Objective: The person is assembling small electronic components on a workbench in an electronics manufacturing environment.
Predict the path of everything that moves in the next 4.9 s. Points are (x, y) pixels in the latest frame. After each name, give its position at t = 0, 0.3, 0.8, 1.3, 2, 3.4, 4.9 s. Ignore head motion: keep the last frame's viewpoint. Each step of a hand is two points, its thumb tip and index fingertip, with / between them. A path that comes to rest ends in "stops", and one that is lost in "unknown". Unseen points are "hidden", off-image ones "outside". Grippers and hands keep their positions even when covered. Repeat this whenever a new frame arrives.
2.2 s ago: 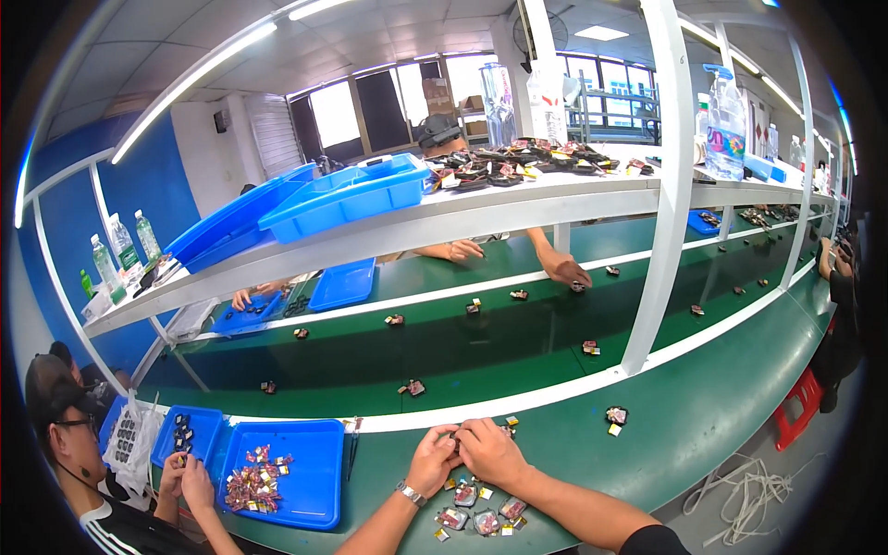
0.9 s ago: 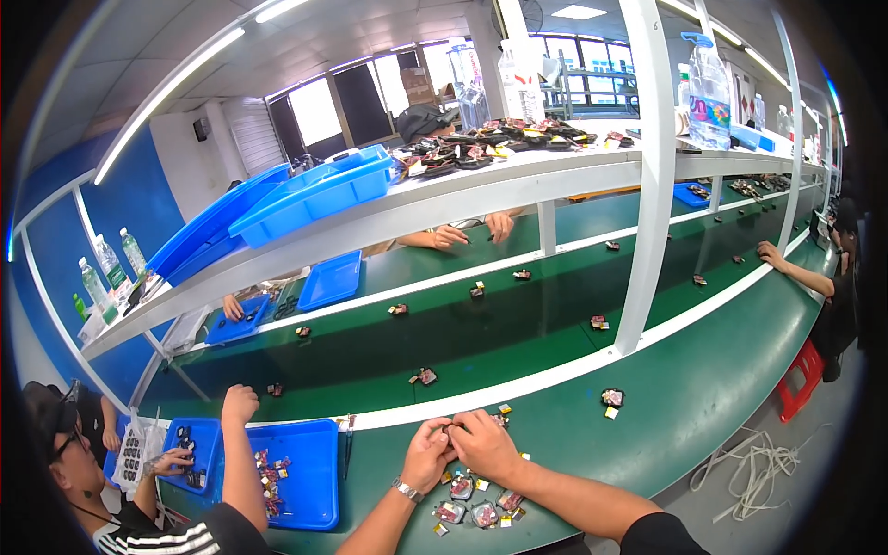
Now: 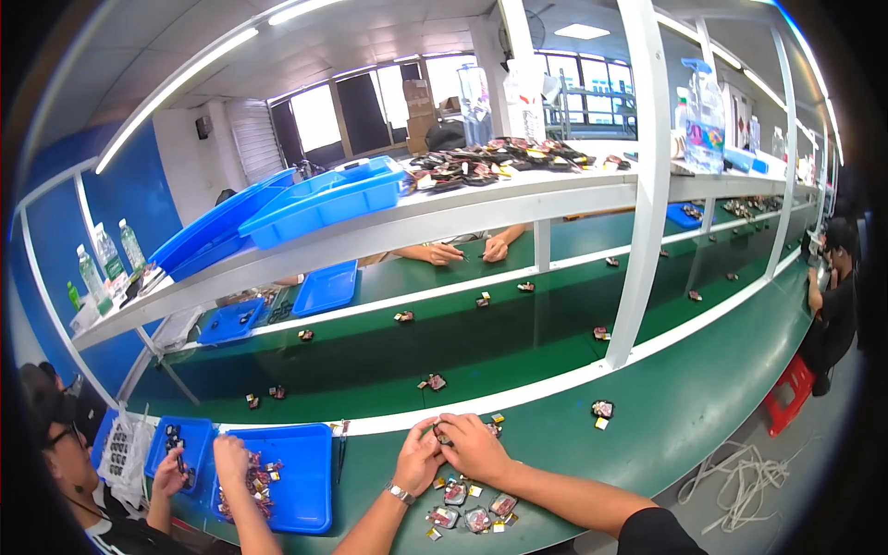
small black electronic module with yellow battery: (441, 434) (489, 356) (548, 337) stops
small black electronic module with yellow battery: (434, 382) (434, 382) (434, 382) (456, 375) (433, 442) (442, 439) (440, 438)
left hand: (437, 441)/(437, 422) (415, 426)/(408, 408) (427, 434)/(430, 424) (424, 429)/(427, 421) (437, 441)/(446, 430) stops
right hand: (446, 446)/(443, 427) (503, 357)/(503, 342) (493, 451)/(479, 420) (461, 386)/(471, 359) (465, 453)/(444, 437) (452, 450)/(449, 443) (453, 449)/(446, 441)

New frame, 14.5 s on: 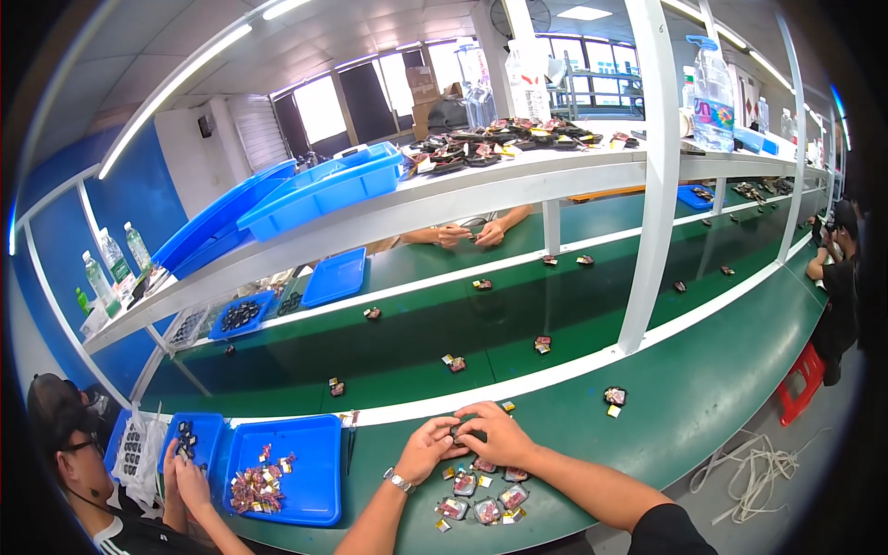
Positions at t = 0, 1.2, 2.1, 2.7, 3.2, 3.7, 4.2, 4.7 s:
small black electronic module with yellow battery: (458, 432) (462, 425) (448, 430) (447, 434) (458, 433) (464, 425) (477, 369) (526, 356)
small black electronic module with yellow battery: (455, 364) (455, 364) (455, 364) (455, 364) (455, 364) (455, 364) (455, 364) (491, 367)
right hand: (464, 439)/(462, 434) (462, 441)/(454, 432) (465, 434)/(462, 427) (466, 437)/(464, 430) (462, 432)/(460, 421) (464, 429)/(462, 420) (479, 359)/(486, 353) (515, 365)/(523, 341)

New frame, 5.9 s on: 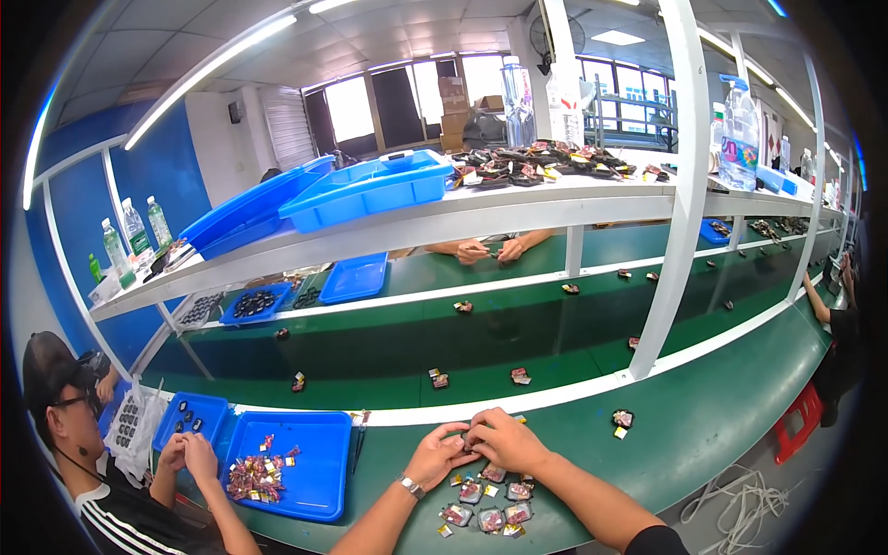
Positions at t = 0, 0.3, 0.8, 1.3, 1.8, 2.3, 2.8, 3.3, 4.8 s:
small black electronic module with yellow battery: (468, 441) (472, 440) (471, 435) (474, 442) (475, 439) (482, 433) (480, 432) (490, 431) (473, 431)

